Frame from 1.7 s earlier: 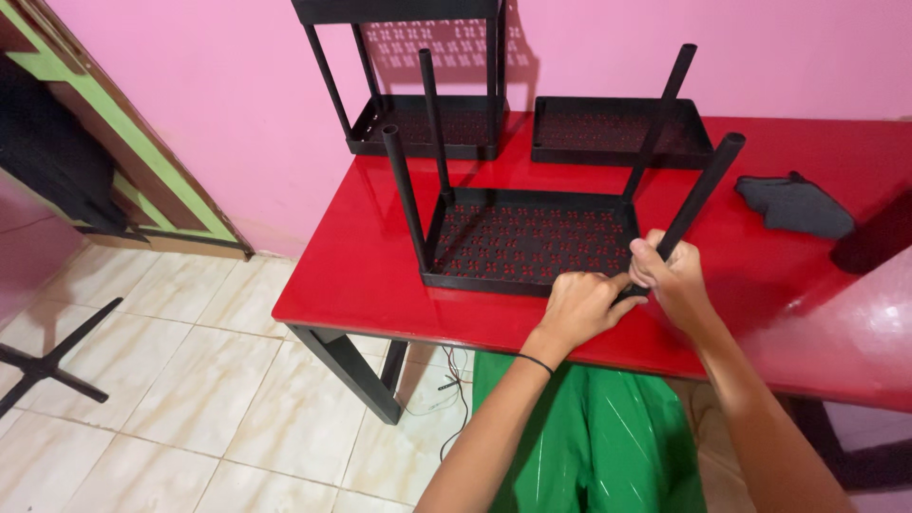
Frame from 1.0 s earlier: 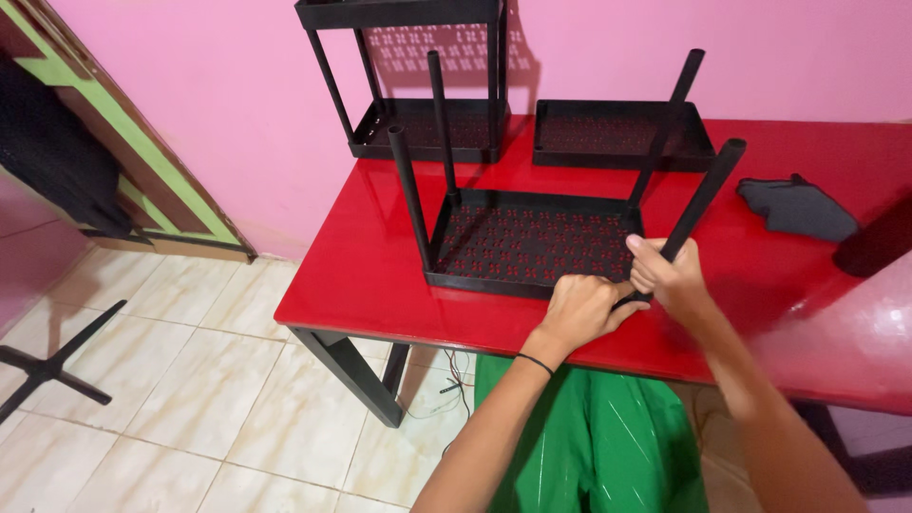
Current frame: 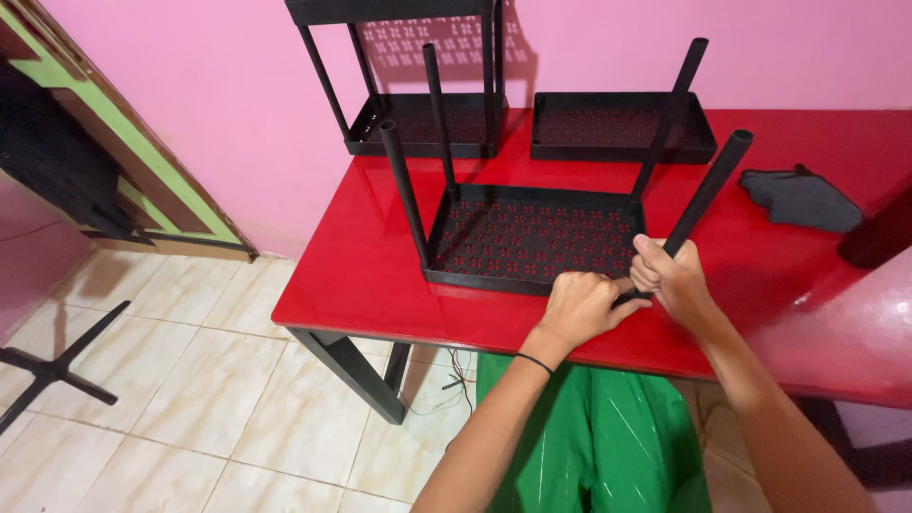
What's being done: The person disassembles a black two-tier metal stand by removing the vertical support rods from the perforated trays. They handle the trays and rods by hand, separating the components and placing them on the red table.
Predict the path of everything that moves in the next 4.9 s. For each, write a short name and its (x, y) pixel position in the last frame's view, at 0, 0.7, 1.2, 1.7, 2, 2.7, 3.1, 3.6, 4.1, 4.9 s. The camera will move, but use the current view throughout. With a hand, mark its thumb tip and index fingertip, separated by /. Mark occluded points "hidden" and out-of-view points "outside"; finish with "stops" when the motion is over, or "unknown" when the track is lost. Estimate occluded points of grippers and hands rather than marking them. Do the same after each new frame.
right hand: (642, 236)/(661, 268) (637, 231)/(644, 272) (647, 248)/(646, 263) (701, 258)/(651, 236) (709, 265)/(659, 235) (661, 232)/(644, 235) (644, 230)/(650, 267) (656, 244)/(647, 257) (639, 233)/(649, 273) (663, 260)/(643, 249)

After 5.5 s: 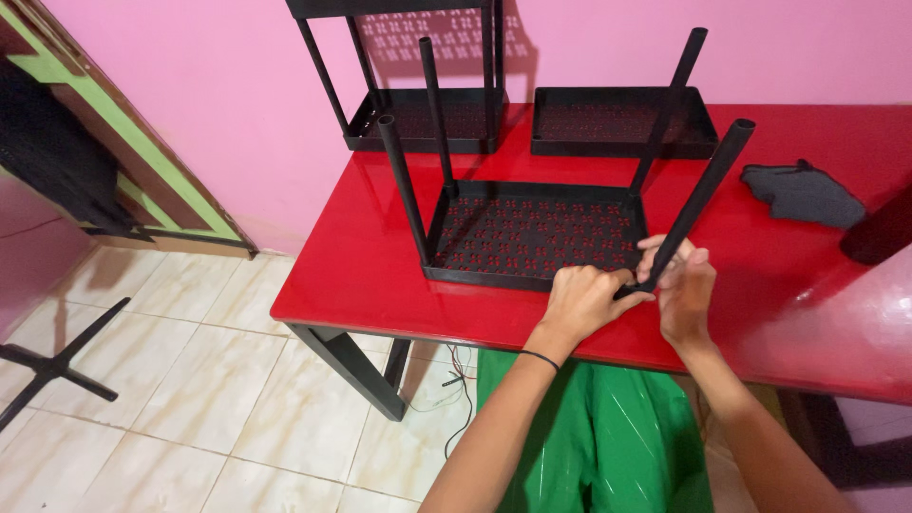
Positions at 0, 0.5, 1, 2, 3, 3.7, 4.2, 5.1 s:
right hand: (693, 246)/(658, 265) (630, 249)/(663, 272) (678, 255)/(663, 248) (661, 235)/(657, 239) (653, 240)/(653, 253) (644, 234)/(661, 263) (666, 240)/(655, 248) (645, 236)/(661, 265)

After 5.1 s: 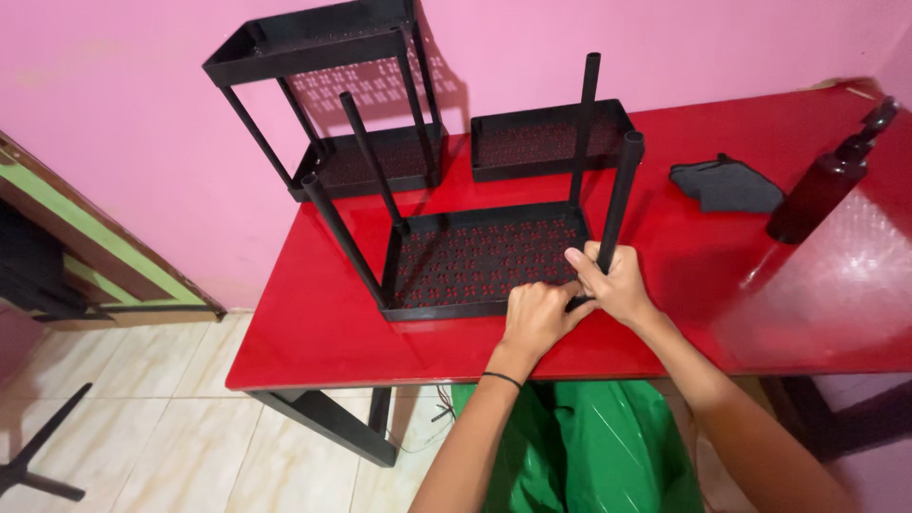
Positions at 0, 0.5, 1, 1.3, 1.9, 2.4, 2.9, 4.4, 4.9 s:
left hand: (596, 305)/(582, 292) (596, 300)/(583, 290) (597, 302)/(584, 292) (597, 303)/(583, 291) (595, 302)/(574, 293) (594, 303)/(575, 293) (593, 299)/(575, 287) (600, 300)/(566, 283) (594, 300)/(566, 277)
right hand: (575, 250)/(595, 276) (582, 255)/(589, 270) (583, 253)/(591, 270) (588, 247)/(599, 272) (585, 252)/(583, 254) (586, 250)/(584, 249) (595, 252)/(586, 248) (580, 251)/(584, 250) (587, 248)/(585, 254)

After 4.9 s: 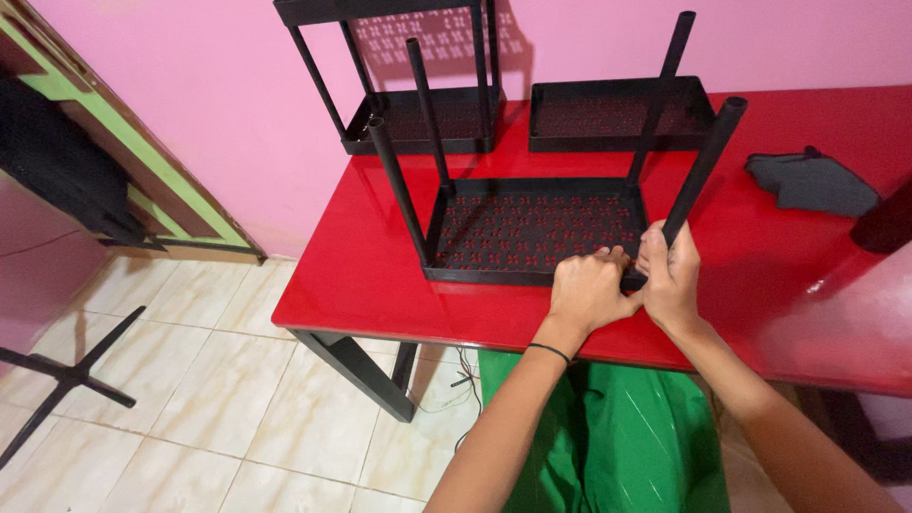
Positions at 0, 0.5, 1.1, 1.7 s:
right hand: (652, 231)/(647, 238) (628, 228)/(656, 254) (654, 232)/(646, 239) (640, 236)/(653, 259)

